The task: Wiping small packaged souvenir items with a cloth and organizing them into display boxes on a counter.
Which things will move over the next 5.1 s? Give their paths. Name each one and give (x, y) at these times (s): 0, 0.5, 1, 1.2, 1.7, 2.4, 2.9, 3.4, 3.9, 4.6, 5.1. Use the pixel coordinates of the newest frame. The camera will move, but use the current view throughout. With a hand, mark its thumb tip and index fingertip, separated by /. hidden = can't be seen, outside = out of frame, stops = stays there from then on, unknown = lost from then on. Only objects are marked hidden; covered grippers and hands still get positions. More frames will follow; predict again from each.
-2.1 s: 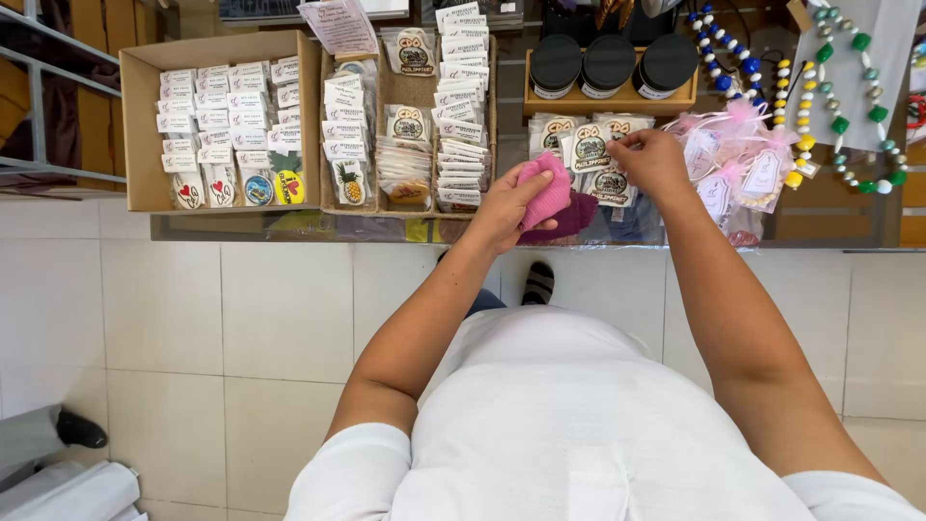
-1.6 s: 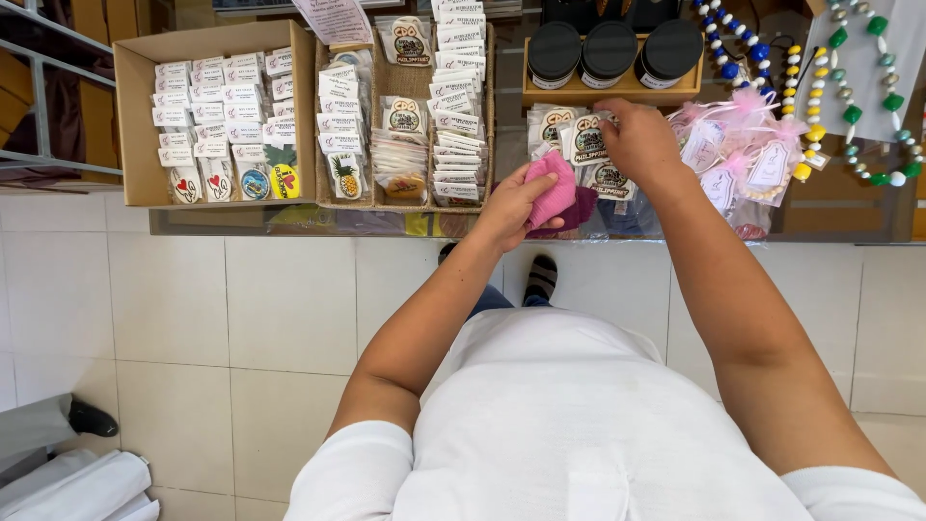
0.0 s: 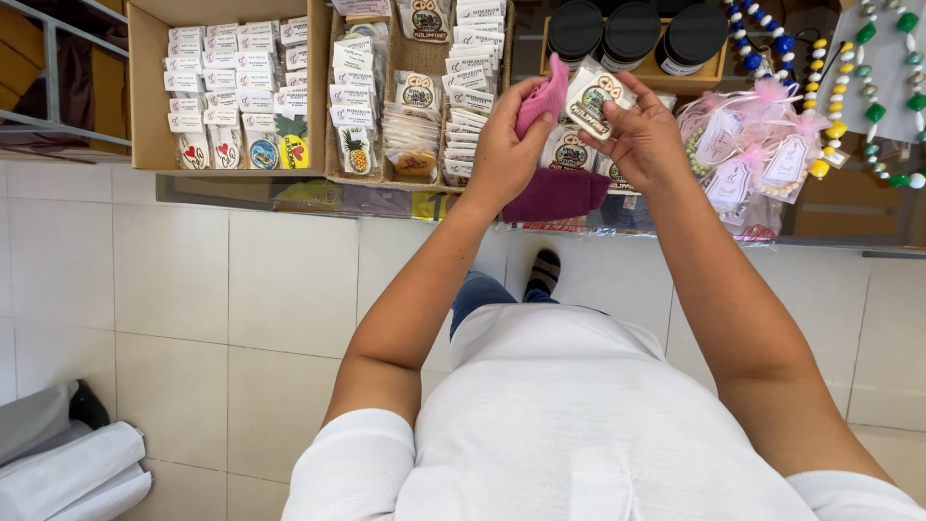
pink cloth: (543, 98) (553, 94) (563, 118) (515, 89) (497, 92) (382, 93) (366, 46) (374, 47) (378, 55) (390, 63) (473, 98)
packaged tarsier souvenir magnet: (595, 100) (572, 120) (573, 99) (573, 96) (509, 119) (418, 68) (440, 45) (458, 45) (459, 37) (442, 27) (439, 30)
left hand: (549, 117)/(544, 81) (535, 122)/(554, 84) (548, 142)/(566, 123) (502, 120)/(512, 76) (482, 102)/(504, 77) (358, 69)/(391, 62) (344, 32)/(368, 19) (355, 35)/(378, 21) (361, 44)/(383, 28) (373, 53)/(393, 37) (469, 100)/(486, 77)
right hand: (610, 105)/(619, 75) (587, 117)/(584, 83) (600, 107)/(593, 74) (597, 99)/(591, 73) (534, 115)/(535, 94) (458, 68)/(466, 50) (475, 53)/(481, 35) (492, 49)/(496, 35) (495, 43)/(498, 28) (490, 25)/(479, 17) (598, 104)/(604, 90)

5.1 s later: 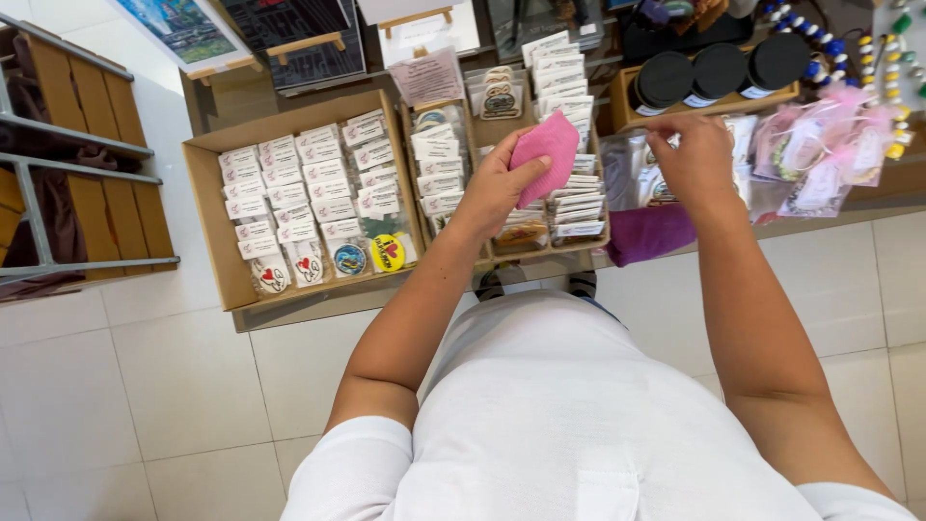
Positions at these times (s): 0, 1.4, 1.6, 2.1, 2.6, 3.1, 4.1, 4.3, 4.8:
pink cloth: (546, 155) (614, 173) (640, 150) (628, 141) (658, 153) (604, 156) (434, 134) (405, 135) (433, 138)
packaged tarsier souvenir magnet: hidden (661, 155) (660, 157) (658, 164) (649, 140) (647, 143) (531, 148) (506, 132) (505, 119)
left hand: (548, 159)/(550, 134) (620, 185)/(611, 153) (632, 185)/(643, 143) (622, 175)/(630, 136) (661, 191)/(676, 159) (592, 182)/(602, 150) (423, 144)/(421, 112) (396, 144)/(389, 110) (429, 151)/(434, 114)
right hand: (650, 139)/(653, 126) (673, 138)/(664, 133) (669, 140)/(656, 139) (667, 154)/(654, 152) (669, 135)/(654, 135) (652, 137)/(643, 128) (546, 148)/(535, 118) (529, 132)/(528, 112) (527, 119)/(526, 109)

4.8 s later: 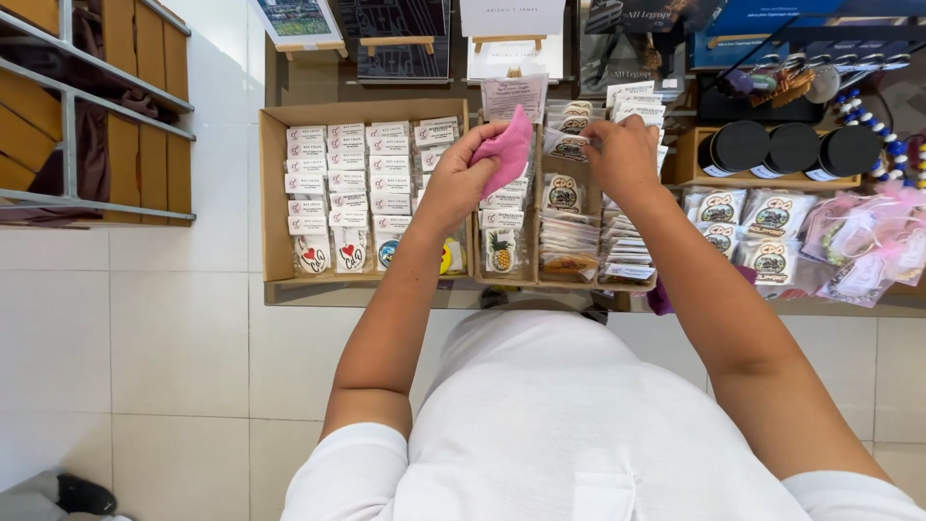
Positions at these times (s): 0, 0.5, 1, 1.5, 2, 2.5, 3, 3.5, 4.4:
pink cloth: (505, 149) (514, 153) (519, 156) (524, 164) (524, 163) (564, 171) (641, 207) (647, 220) (709, 204)
packaged tarsier souvenir magnet: (569, 145) (575, 139) (577, 132) (570, 122) stops
packaged tarsier souvenir magnet: (719, 240) (719, 240) (719, 240) (719, 240) (719, 240) (719, 240) (719, 240) (733, 218) (795, 231)
left hand: (498, 160)/(511, 127) (507, 164)/(524, 131) (515, 168)/(531, 140) (520, 176)/(533, 146) (525, 168)/(525, 136) (573, 181)/(560, 129) (650, 211)/(648, 193) (651, 223)/(643, 201) (687, 223)/(711, 195)
right hand: (584, 149)/(586, 140) (592, 140)/(595, 132) (599, 127)/(597, 124) (608, 122)/(611, 118) (568, 182)/(564, 163) (649, 175)/(650, 164) (705, 226)/(708, 203) (691, 210)/(700, 199) (722, 207)/(708, 197)

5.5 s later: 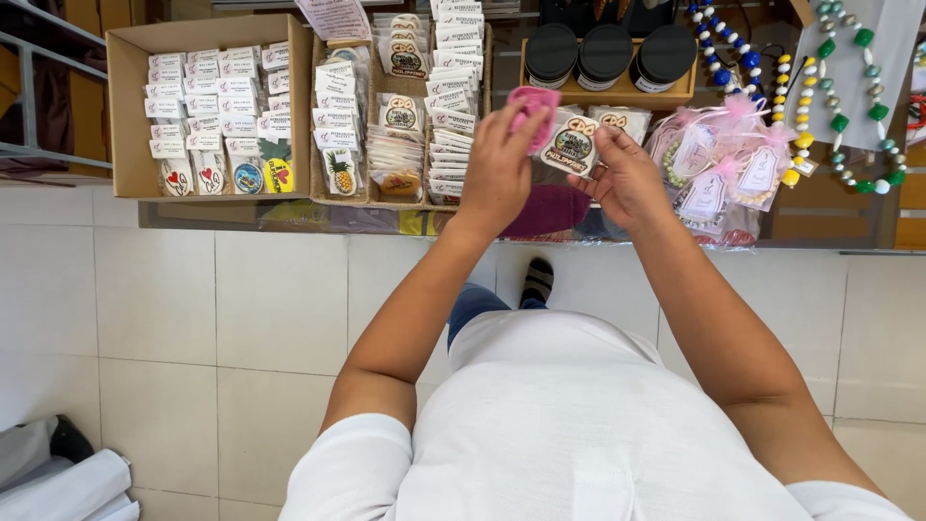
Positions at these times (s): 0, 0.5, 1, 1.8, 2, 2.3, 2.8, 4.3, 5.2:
pink cloth: (532, 116) (535, 142) (561, 152) (513, 156) (485, 165) (417, 124) (353, 61) (317, 61) (324, 71)
packaged tarsier souvenir magnet: (572, 146) (570, 140) (573, 142) (541, 136) (508, 131) (472, 114) (396, 75) (420, 74) (407, 61)
left hand: (525, 149)/(541, 109) (530, 152)/(538, 119) (534, 183)/(565, 155) (509, 168)/(515, 132) (485, 166)/(493, 131) (408, 132)/(411, 96) (339, 90)/(349, 55) (303, 86)/(312, 47) (313, 86)/(326, 50)
right hand: (605, 131)/(594, 127) (589, 138)/(590, 113) (592, 132)/(560, 127) (559, 129)/(551, 115) (533, 131)/(535, 116) (504, 115)/(510, 102) (431, 81)/(438, 65) (440, 97)/(440, 89) (423, 99)/(434, 91)

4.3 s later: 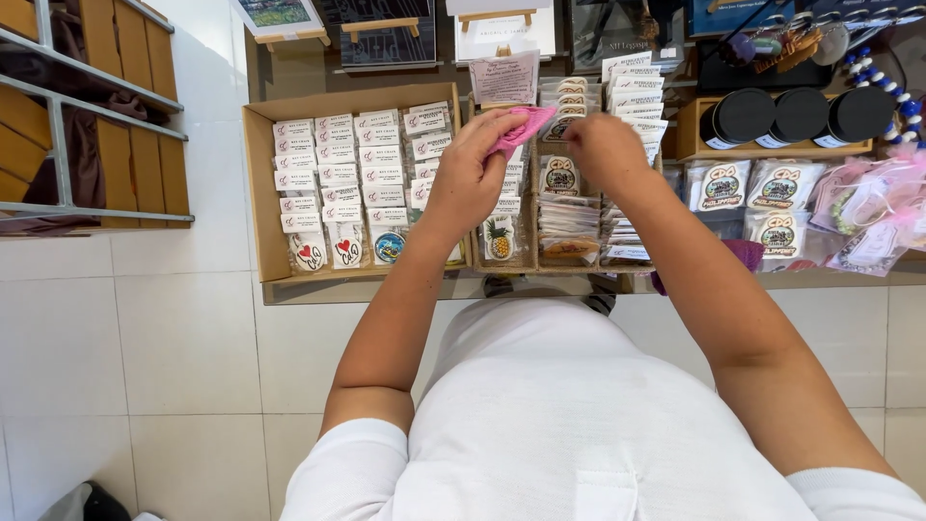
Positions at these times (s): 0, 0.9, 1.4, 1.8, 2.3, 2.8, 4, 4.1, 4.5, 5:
pink cloth: (524, 127) (518, 135) (552, 137) (601, 150) (719, 165) (744, 175) (732, 163) (727, 166) (696, 210) (660, 222)
packaged tarsier souvenir magnet: (558, 177) (558, 153) (632, 140) (693, 142) (743, 167) (754, 190) (722, 208) (720, 218) (738, 225) (711, 199)
left hand: (500, 150)/(523, 115) (501, 148)/(525, 115) (550, 143)/(556, 107) (607, 158)/(600, 115) (698, 206)/(735, 174) (725, 207)/(753, 176) (705, 182)/(731, 147) (703, 178)/(735, 148) (695, 209)/(714, 193) (664, 213)/(674, 187)
right hand: (571, 146)/(569, 139) (566, 151)/(573, 142) (658, 117)/(637, 117) (704, 146)/(690, 133) (731, 181)/(714, 162) (755, 198)/(737, 181) (733, 209)/(724, 195) (731, 219)/(717, 202) (753, 217)/(737, 206) (732, 195)/(726, 186)

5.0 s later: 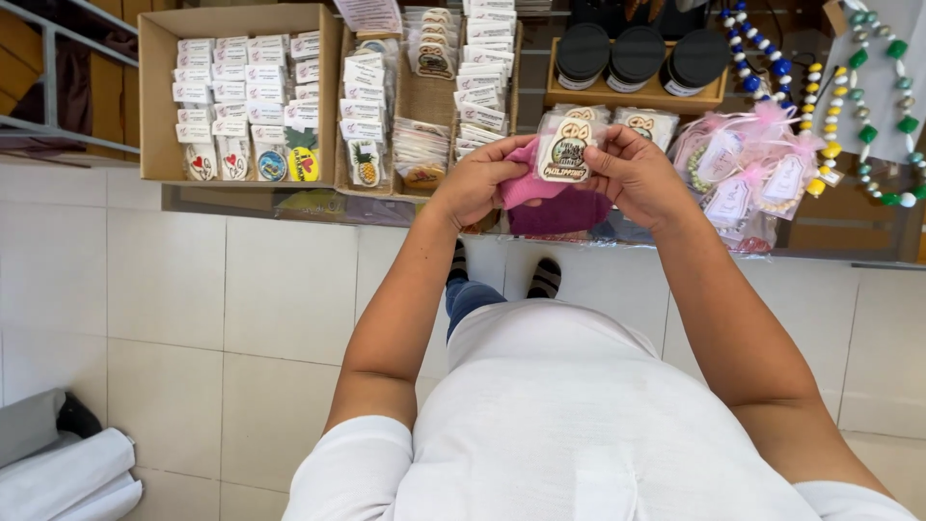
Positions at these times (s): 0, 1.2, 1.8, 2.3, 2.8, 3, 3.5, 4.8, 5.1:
pink cloth: (527, 174) (343, 92) (341, 90) (341, 90) (345, 94) (347, 94) (344, 94) (437, 106) (494, 118)
packaged tarsier souvenir magnet: (567, 149) (408, 69) (424, 79) (432, 78) (425, 73) stops
left hand: (526, 163)/(545, 139) (319, 66)/(335, 61) (322, 64)/(340, 59) (323, 68)/(341, 61) (327, 71)/(344, 65) (329, 72)/(347, 65) (328, 71)/(345, 64) (436, 105)/(436, 63) (464, 112)/(488, 82)
right hand: (593, 146)/(592, 137) (439, 78)/(450, 62) (459, 88)/(461, 80) (468, 85)/(468, 74) (461, 69)/(455, 50) (462, 67)/(455, 54) (461, 73)/(455, 41) (455, 103)/(456, 81) (514, 116)/(518, 102)

